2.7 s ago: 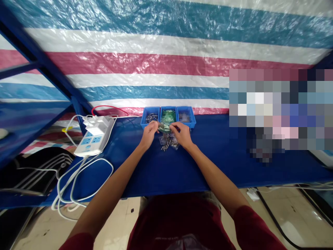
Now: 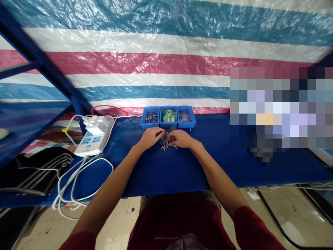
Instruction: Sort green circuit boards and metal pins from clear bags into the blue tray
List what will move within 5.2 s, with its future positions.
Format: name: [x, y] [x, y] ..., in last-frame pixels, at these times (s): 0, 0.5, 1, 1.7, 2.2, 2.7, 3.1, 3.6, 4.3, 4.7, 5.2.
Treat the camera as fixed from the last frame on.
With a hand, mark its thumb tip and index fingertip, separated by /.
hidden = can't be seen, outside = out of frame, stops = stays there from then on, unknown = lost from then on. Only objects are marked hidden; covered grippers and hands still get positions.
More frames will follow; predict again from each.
left hand: [164, 132]/[165, 134] [164, 133]/[166, 134] [165, 134]/[166, 135] [165, 137]/[166, 137] [166, 137]/[167, 137] [167, 133]/[167, 134] [166, 130]/[166, 131] [164, 128]/[164, 130] [165, 129]/[165, 129] [164, 128]/[165, 128] [161, 126]/[161, 126]
right hand: [171, 145]/[169, 142] [169, 143]/[169, 139] [169, 140]/[169, 138] [167, 140]/[169, 139] [171, 128]/[172, 132] [172, 125]/[171, 130] [170, 124]/[169, 129] [169, 127]/[167, 129] [169, 125]/[170, 132] [169, 128]/[167, 129] [170, 127]/[169, 130]

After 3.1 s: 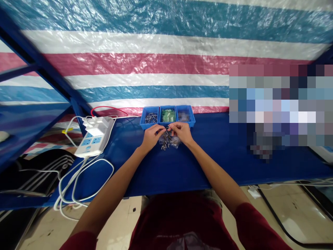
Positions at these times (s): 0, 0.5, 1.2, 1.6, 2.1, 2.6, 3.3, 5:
left hand: [166, 130]/[165, 131] [163, 128]/[163, 130] [164, 129]/[164, 129] [164, 128]/[164, 128] [160, 126]/[161, 126] [167, 130]/[167, 128] [164, 128]/[166, 128] [162, 131]/[163, 131]

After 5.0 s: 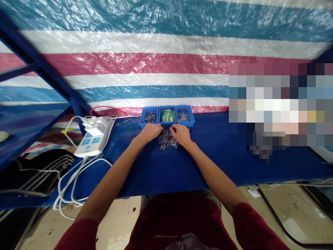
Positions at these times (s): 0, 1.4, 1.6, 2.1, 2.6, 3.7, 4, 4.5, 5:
small clear plastic bag: [167, 130] [166, 129] [165, 127] [174, 119] [181, 120] hidden hidden hidden hidden
left hand: [161, 130]/[163, 131] [164, 129]/[164, 128] [163, 128]/[163, 129] [158, 123]/[160, 131] [161, 128]/[162, 130] [164, 135]/[165, 134] [165, 134]/[165, 133] [164, 130]/[164, 131] [163, 128]/[161, 131]
right hand: [171, 128]/[170, 131] [169, 126]/[167, 128] [169, 130]/[164, 122] [175, 122]/[172, 116] [180, 123]/[178, 118] [167, 134]/[168, 134] [168, 128]/[168, 130] [166, 127]/[167, 130] [165, 126]/[168, 133]

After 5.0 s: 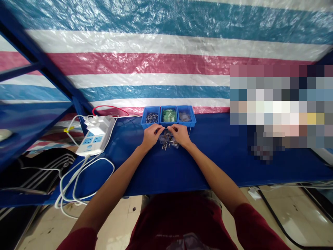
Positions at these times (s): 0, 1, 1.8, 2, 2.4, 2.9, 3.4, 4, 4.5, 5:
thin metal pin: [166, 128] [165, 125] [147, 108] [146, 102] hidden hidden hidden hidden hidden hidden
left hand: [164, 128]/[163, 130] [164, 126]/[163, 125] [146, 111]/[148, 109] [144, 107]/[146, 104] [168, 144]/[168, 129] [169, 147]/[170, 133] [162, 145]/[163, 133] [163, 141]/[163, 134] [165, 144]/[162, 141] [166, 140]/[162, 140]
right hand: [167, 126]/[170, 133] [167, 126]/[165, 127] [171, 123]/[169, 126] [171, 124]/[169, 127] [175, 129]/[174, 126] [171, 143]/[179, 130] [176, 140]/[184, 129] [174, 140]/[179, 131] [177, 140]/[181, 136] [179, 131]/[179, 130]

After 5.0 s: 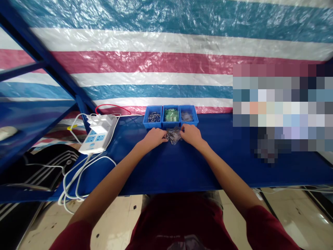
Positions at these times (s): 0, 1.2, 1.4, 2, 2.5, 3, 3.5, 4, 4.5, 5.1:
small clear plastic bag: hidden hidden [176, 132] [172, 126] [169, 129] [168, 128] [168, 127] [185, 118] [188, 116] hidden
left hand: [167, 140]/[164, 140] [168, 132]/[169, 133] [168, 132]/[169, 132] [172, 125]/[170, 125] [168, 129]/[166, 121] [168, 126]/[168, 127] [167, 128]/[165, 121] [167, 132]/[169, 131] [167, 142]/[166, 135] [168, 139]/[165, 141]
right hand: [182, 131]/[181, 130] [177, 132]/[179, 132] [177, 130]/[177, 131] [174, 122]/[171, 122] [173, 130]/[167, 126] [170, 128]/[169, 130] [171, 129]/[169, 123] [189, 114]/[192, 109] [178, 126]/[174, 125] [172, 132]/[170, 133]

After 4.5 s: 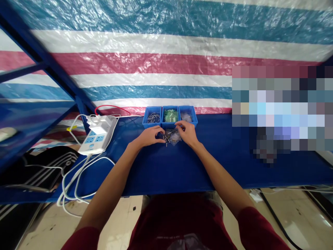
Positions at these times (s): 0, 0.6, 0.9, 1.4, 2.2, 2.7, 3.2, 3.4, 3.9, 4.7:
left hand: [166, 142]/[165, 136] [167, 140]/[165, 141] [165, 126]/[164, 128] [165, 125]/[164, 125] [164, 126]/[164, 132] [166, 127]/[166, 127] [165, 126]/[165, 125] [166, 127]/[165, 128] [167, 128]/[165, 131] [166, 130]/[165, 130]
right hand: [178, 126]/[174, 125] [171, 132]/[170, 134] [171, 128]/[170, 131] [169, 130]/[169, 133] [171, 128]/[170, 130] [169, 128]/[169, 132] [173, 126]/[170, 128] [171, 128]/[168, 127] [170, 128]/[169, 131] [174, 128]/[171, 129]

